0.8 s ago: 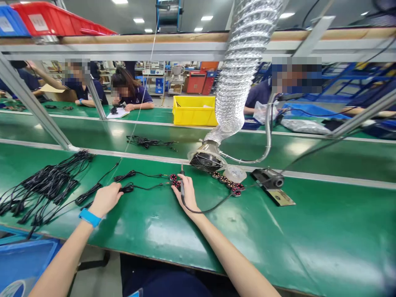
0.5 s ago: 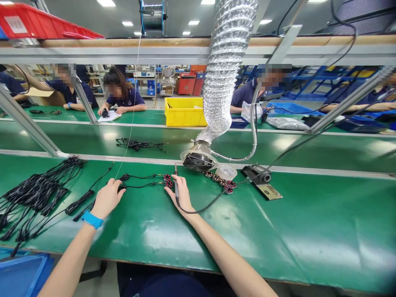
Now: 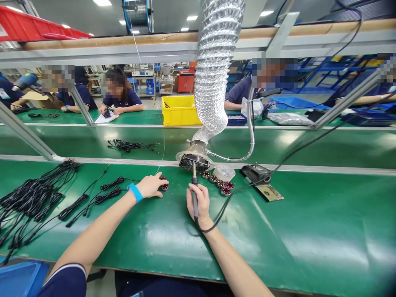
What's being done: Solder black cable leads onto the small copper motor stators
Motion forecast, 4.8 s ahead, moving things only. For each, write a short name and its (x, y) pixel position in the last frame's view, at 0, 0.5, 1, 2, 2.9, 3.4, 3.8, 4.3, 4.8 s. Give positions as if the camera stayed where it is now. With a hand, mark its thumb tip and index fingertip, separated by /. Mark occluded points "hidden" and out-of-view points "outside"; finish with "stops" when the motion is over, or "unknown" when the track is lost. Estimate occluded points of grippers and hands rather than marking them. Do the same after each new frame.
soldering iron: (195, 195) (200, 188) (203, 185) (202, 186) (201, 183) (199, 186) (197, 188) (194, 189) (195, 194)
pair of black cables with copper stators attached: (131, 186) (151, 166) (155, 154) (163, 133) (150, 135) stops
small bunch of black cable leads: (130, 147) (130, 147) (130, 147) (130, 147) (110, 142) (107, 140) (95, 142) (44, 192) (94, 207)
left hand: (162, 196)/(168, 183) (168, 165)/(169, 160) (191, 146)/(192, 142) (153, 128)/(151, 120) (121, 145)/(124, 145) (112, 141)/(113, 143) (85, 128)/(89, 132) (55, 165)/(57, 163) (115, 190)/(113, 186)
right hand: (190, 190)/(190, 184) (194, 187)/(195, 180) (197, 184)/(198, 179) (196, 185)/(196, 181) (195, 184)/(195, 178) (193, 184)/(193, 179) (192, 185)/(192, 179) (190, 187)/(189, 180) (191, 193)/(190, 185)

